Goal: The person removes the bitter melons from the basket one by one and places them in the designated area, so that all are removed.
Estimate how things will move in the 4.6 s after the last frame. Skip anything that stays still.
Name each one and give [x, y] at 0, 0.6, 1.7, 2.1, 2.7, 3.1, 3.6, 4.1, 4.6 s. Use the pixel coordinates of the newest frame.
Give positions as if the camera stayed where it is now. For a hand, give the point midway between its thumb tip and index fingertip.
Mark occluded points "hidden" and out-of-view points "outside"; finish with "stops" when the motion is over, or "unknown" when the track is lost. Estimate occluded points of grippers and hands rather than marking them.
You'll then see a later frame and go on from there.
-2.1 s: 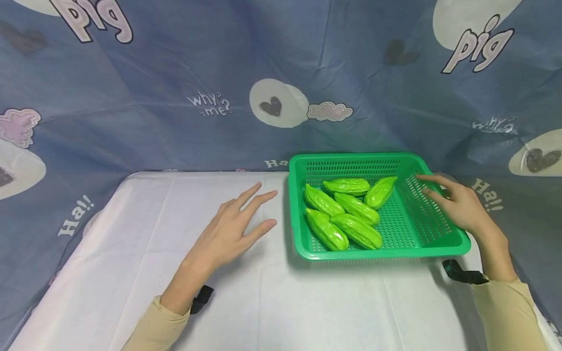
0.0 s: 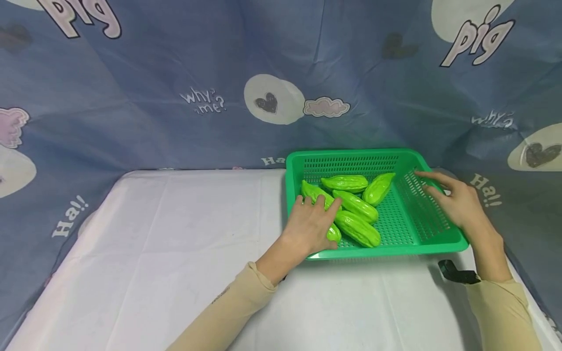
green bitter melon: [325, 227] [325, 226] [323, 220] [325, 216] [321, 200] [305, 201] [298, 195] [280, 188] [268, 185]
left hand: [333, 224] [325, 226] [329, 229] [331, 226] [329, 213] [314, 207] [305, 200] [289, 191] [276, 185]

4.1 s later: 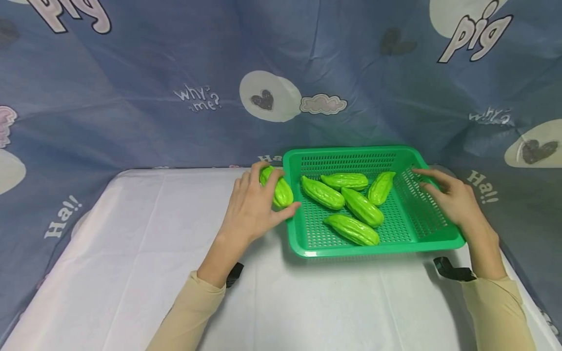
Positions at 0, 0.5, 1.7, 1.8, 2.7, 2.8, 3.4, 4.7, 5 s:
green bitter melon: [277, 187] [265, 184] [269, 194] stops
left hand: [286, 190] [273, 184] [273, 197] [273, 198] [274, 201] [273, 202] [270, 204] [269, 192] [283, 180]

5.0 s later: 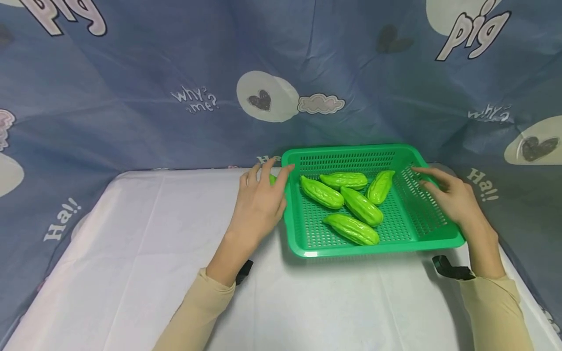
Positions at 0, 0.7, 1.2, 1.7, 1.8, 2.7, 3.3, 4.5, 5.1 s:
green bitter melon: [353, 229] [353, 229] [354, 230] [354, 230] [352, 232] [341, 228] [335, 225] [331, 222] [328, 214]
left hand: [282, 180] [334, 219] [343, 223] [342, 218] [338, 220] [346, 224] [343, 231] [337, 229] [332, 222]

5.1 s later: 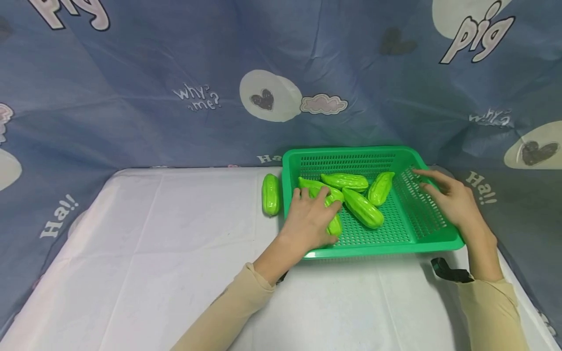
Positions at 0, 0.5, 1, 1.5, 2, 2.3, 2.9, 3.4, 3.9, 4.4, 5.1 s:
green bitter melon: [328, 214] [317, 196] [292, 184] [265, 180] [249, 192] [250, 199] [247, 198] [254, 198] stops
left hand: [333, 223] [322, 208] [300, 193] [271, 185] [251, 193] [251, 199] [246, 199] [250, 199] [251, 200] [250, 201] [258, 194]

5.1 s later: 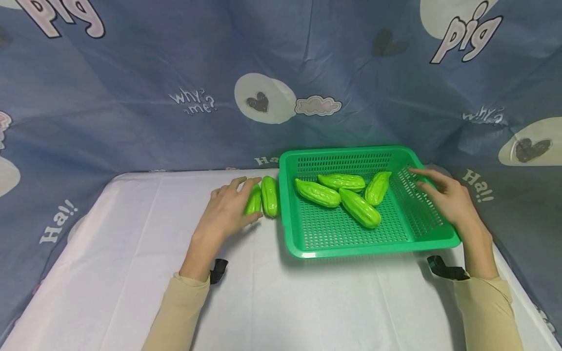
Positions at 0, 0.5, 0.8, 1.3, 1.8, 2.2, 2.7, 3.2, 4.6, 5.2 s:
green bitter melon: [318, 194] [318, 194] [318, 194] [318, 194] [319, 194] [316, 199] [319, 199] [319, 203] [321, 209] [324, 205]
left hand: [255, 196] [279, 186] [300, 197] [318, 205] [326, 206] [319, 207] [323, 209] [325, 211] [321, 222] [325, 215]

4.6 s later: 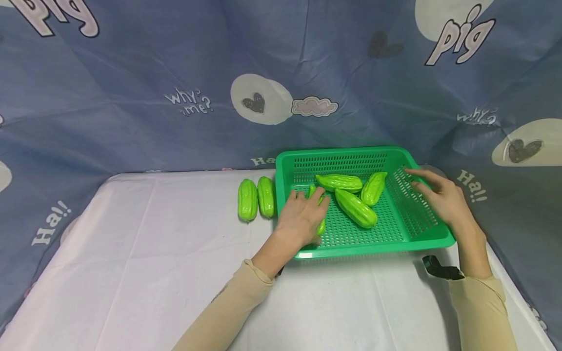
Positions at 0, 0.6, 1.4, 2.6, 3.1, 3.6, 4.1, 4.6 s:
green bitter melon: [317, 210] [321, 205] [316, 196] [243, 189] [218, 198] [225, 204] stops
left hand: [317, 223] [322, 215] [317, 204] [250, 192] [222, 200] [228, 206] stops

